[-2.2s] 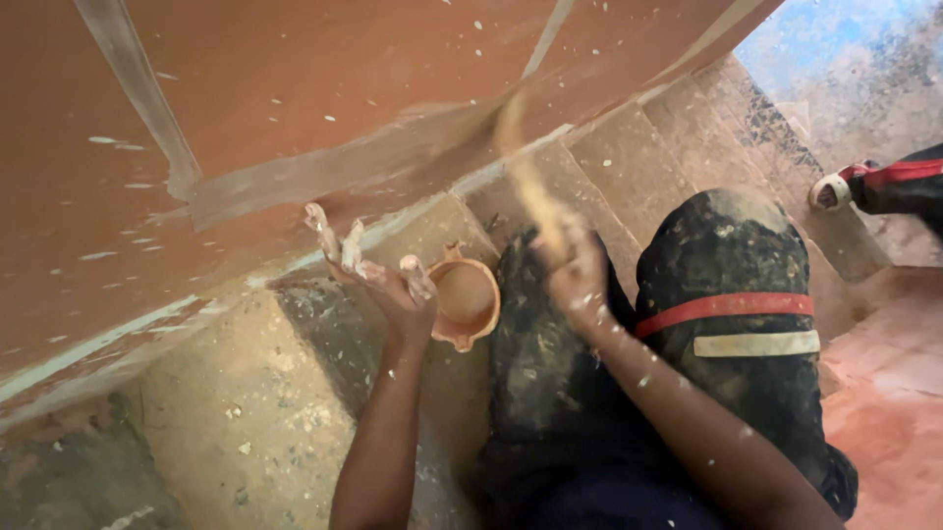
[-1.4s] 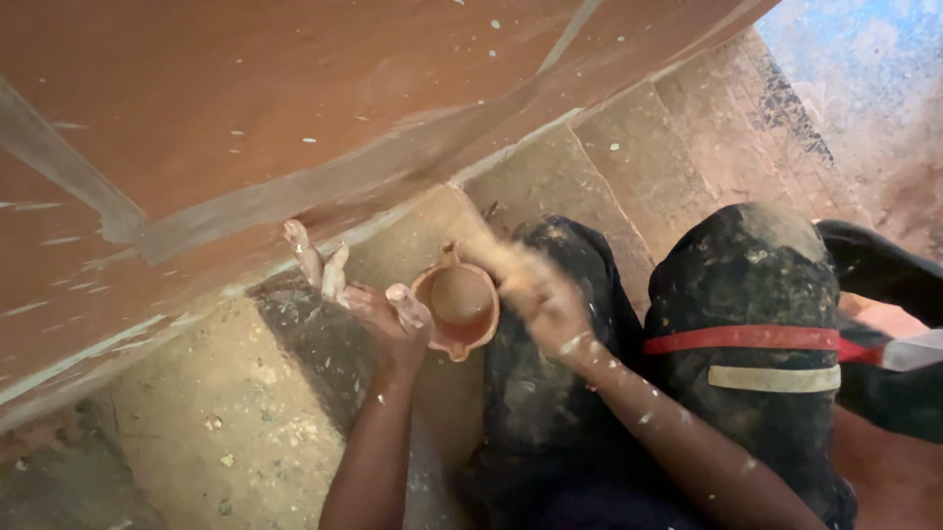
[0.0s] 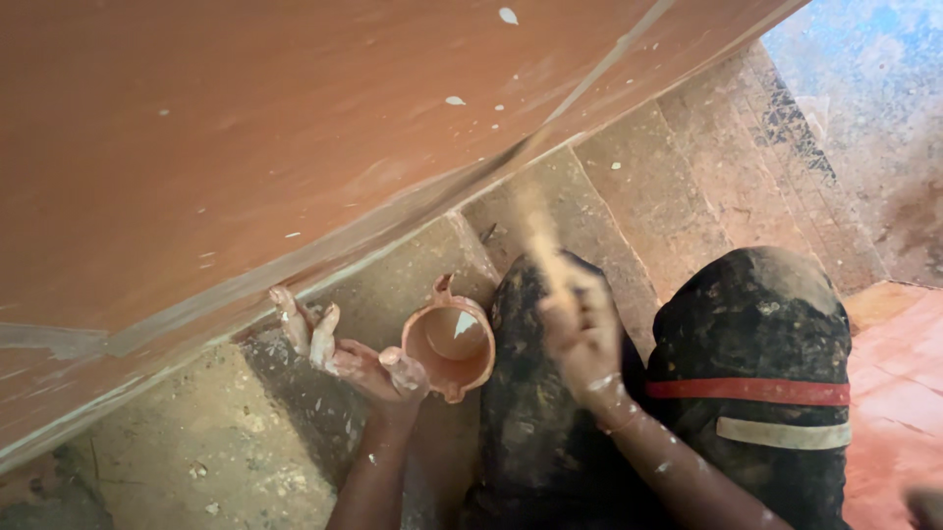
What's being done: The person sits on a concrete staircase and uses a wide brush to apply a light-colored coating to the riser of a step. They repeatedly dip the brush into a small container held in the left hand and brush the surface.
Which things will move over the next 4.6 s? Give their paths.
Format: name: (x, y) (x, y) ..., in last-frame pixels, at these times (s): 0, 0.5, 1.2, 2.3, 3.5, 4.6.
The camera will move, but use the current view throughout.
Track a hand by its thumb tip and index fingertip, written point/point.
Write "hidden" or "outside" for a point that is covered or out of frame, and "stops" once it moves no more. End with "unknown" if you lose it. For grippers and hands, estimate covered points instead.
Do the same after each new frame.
wide wooden paintbrush: (538, 228) (611, 182) (610, 188) (627, 186) (545, 204) (590, 200)
left hand: (386, 344)/(329, 316) (399, 338)/(320, 319) (445, 315)/(378, 289) (423, 350)/(345, 302) (415, 334)/(338, 293) (410, 333)/(329, 297)
right hand: (551, 303)/(556, 281) (595, 282)/(618, 250) (600, 274)/(619, 240) (594, 264)/(611, 235) (554, 280)/(564, 258) (568, 284)/(587, 247)

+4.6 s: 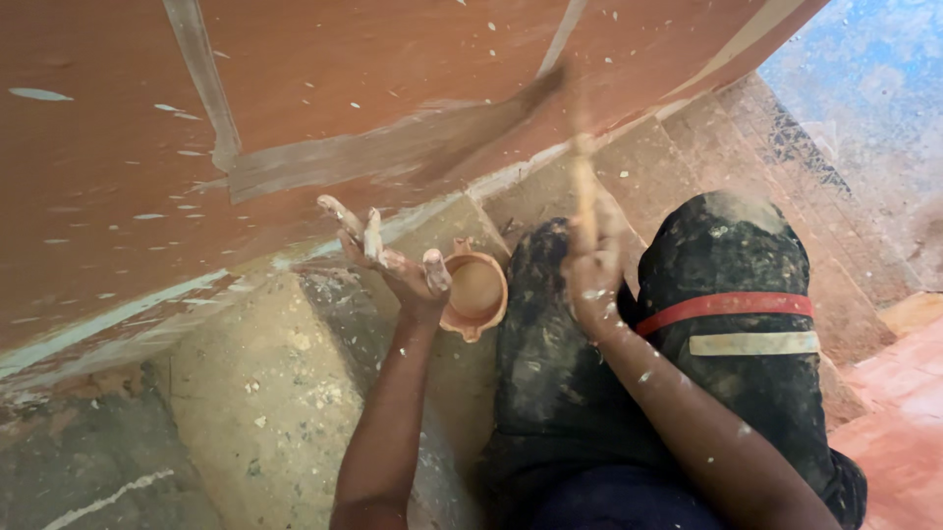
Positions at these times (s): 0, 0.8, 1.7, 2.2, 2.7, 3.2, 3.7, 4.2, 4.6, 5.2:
wide wooden paintbrush: (582, 155) (449, 261) (484, 272) (489, 285) (475, 297) (475, 291) (502, 265) (522, 263) (530, 259) (556, 169)
left hand: (433, 249)/(370, 217) (420, 244)/(362, 212) (413, 246)/(362, 208) (415, 249)/(370, 215) (414, 246)/(369, 211) (415, 244)/(366, 212) (415, 241)/(370, 210) (416, 241)/(369, 214) (419, 239)/(369, 215) (408, 244)/(367, 212)
right hand: (568, 228)/(583, 197) (496, 288)/(490, 260) (525, 291)/(511, 265) (520, 301)/(511, 284) (481, 307)/(470, 288) (473, 299)/(479, 276) (529, 247)/(543, 240) (559, 232)/(583, 223) (570, 230)/(589, 217) (697, 179)/(688, 189)

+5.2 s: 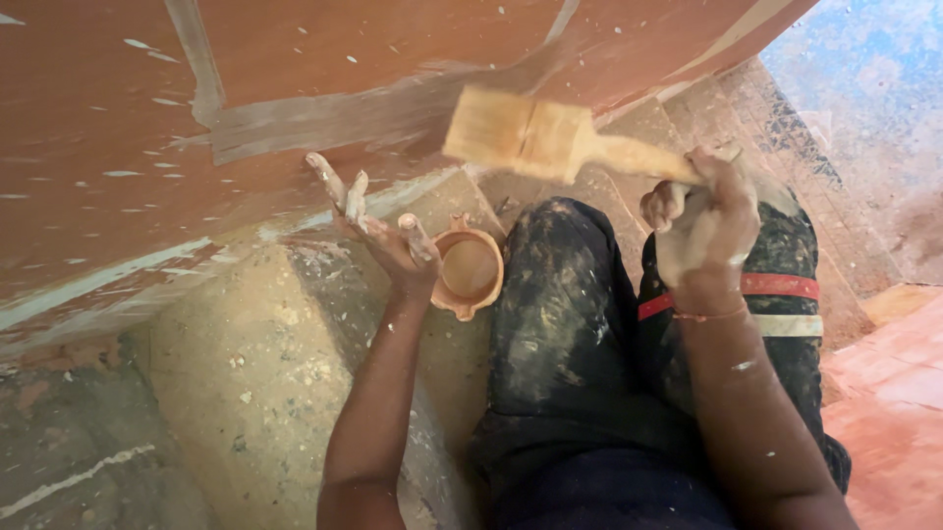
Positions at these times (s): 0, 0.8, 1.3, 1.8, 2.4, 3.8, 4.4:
wide wooden paintbrush: (560, 143) (529, 138) (447, 184) (380, 168) (360, 153) (376, 143) (402, 143)
left hand: (404, 217)/(360, 182) (403, 212)/(359, 175) (382, 210)/(326, 190) (377, 217)/(322, 191) (372, 219)/(314, 190) (366, 212)/(319, 181) (370, 207)/(316, 177)
right hand: (707, 158)/(697, 168) (552, 265)/(537, 213) (498, 237)/(497, 216) (443, 210)/(447, 171) (415, 199)/(421, 168) (432, 188)/(444, 158) (453, 185)/(463, 150)

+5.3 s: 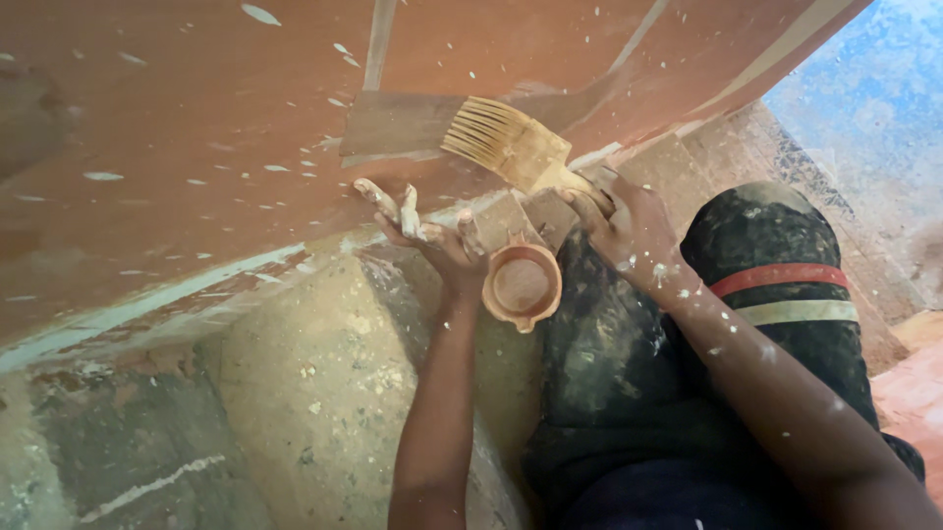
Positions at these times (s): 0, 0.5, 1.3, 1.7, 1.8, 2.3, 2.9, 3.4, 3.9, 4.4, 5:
wide wooden paintbrush: (533, 158) (609, 177) (465, 178) (425, 211) (471, 189) (615, 162) (539, 177) (618, 149) (673, 127) (660, 136) (679, 126)
left hand: (461, 209)/(408, 189) (463, 213)/(411, 189) (458, 227)/(416, 191) (463, 227)/(408, 199) (460, 228)/(408, 205) (445, 226)/(399, 209) (444, 231)/(402, 213) (438, 224)/(400, 205) (435, 227)/(396, 206) (473, 224)/(425, 199) (491, 209)/(447, 186)
right hand: (568, 196)/(575, 169) (636, 228)/(640, 196) (514, 260)/(516, 201) (511, 303)/(500, 226) (539, 272)/(531, 204) (634, 212)/(635, 180) (600, 250)/(591, 202) (636, 209)/(652, 211) (668, 194)/(684, 184) (665, 201)/(680, 180) (671, 194)/(688, 173)

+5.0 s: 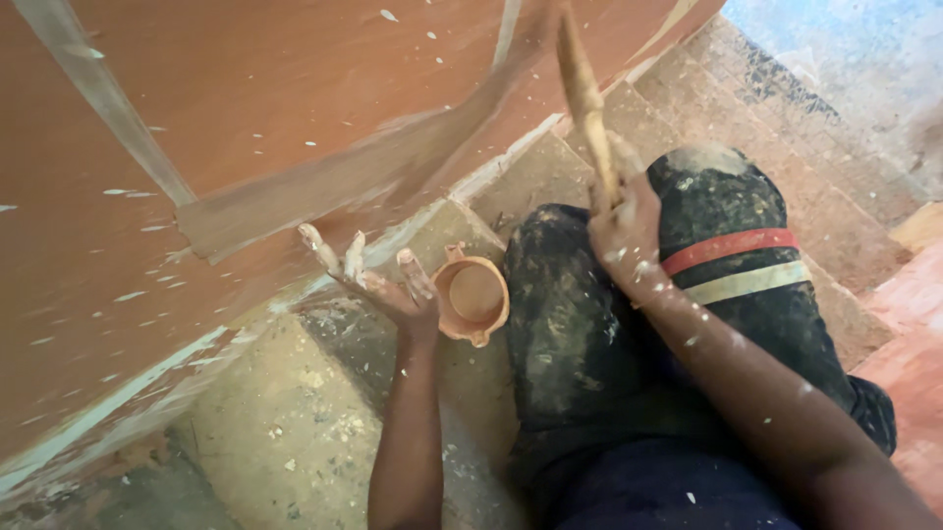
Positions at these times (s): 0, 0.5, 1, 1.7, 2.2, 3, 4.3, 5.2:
wide wooden paintbrush: (586, 107) (583, 109) (579, 111) (529, 149) (570, 115) (466, 248) (550, 149) (474, 194)
right hand: (595, 181)/(608, 155) (589, 191)/(595, 164) (582, 189)/(595, 189) (552, 205)/(553, 194) (575, 195)/(577, 192) (520, 267)/(512, 251) (565, 207)/(574, 194) (522, 249)/(520, 217)

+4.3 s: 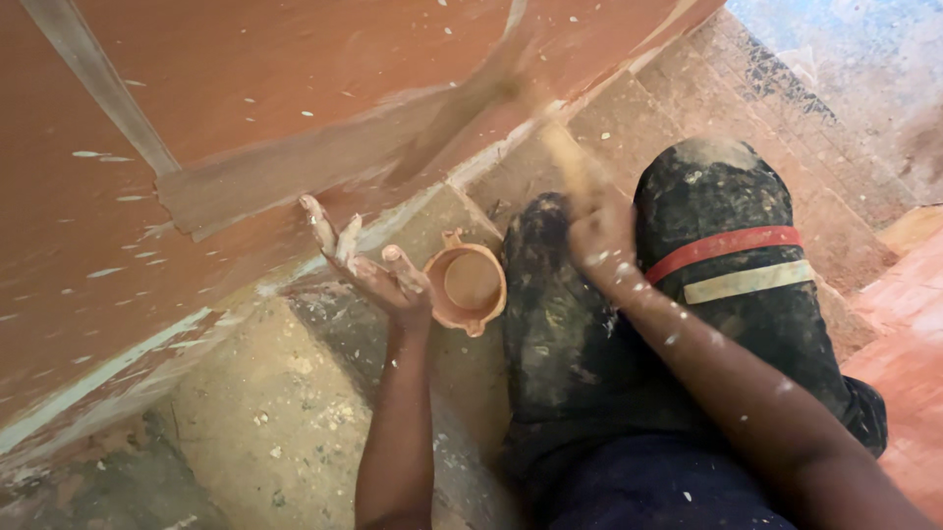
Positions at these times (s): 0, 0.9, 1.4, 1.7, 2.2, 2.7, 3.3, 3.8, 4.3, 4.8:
wide wooden paintbrush: (554, 135) (475, 179) (528, 130) (503, 166) (449, 211) (469, 188) (455, 219) (484, 168) (579, 80) (665, 47)
left hand: (385, 245)/(353, 219) (386, 245)/(344, 218) (385, 241)/(339, 214) (385, 244)/(339, 213) (382, 243)/(336, 214) (378, 246)/(334, 218) (379, 244)/(343, 219) (385, 258)/(337, 248) (392, 253)/(334, 241) (384, 252)/(345, 238)
right hand: (566, 196)/(576, 183) (522, 238)/(521, 204) (560, 200)/(569, 172) (551, 212)/(554, 200) (521, 259)/(512, 228) (531, 245)/(525, 223) (524, 256)/(513, 233) (547, 230)/(533, 203) (588, 187)/(585, 166) (638, 153)/(675, 116)

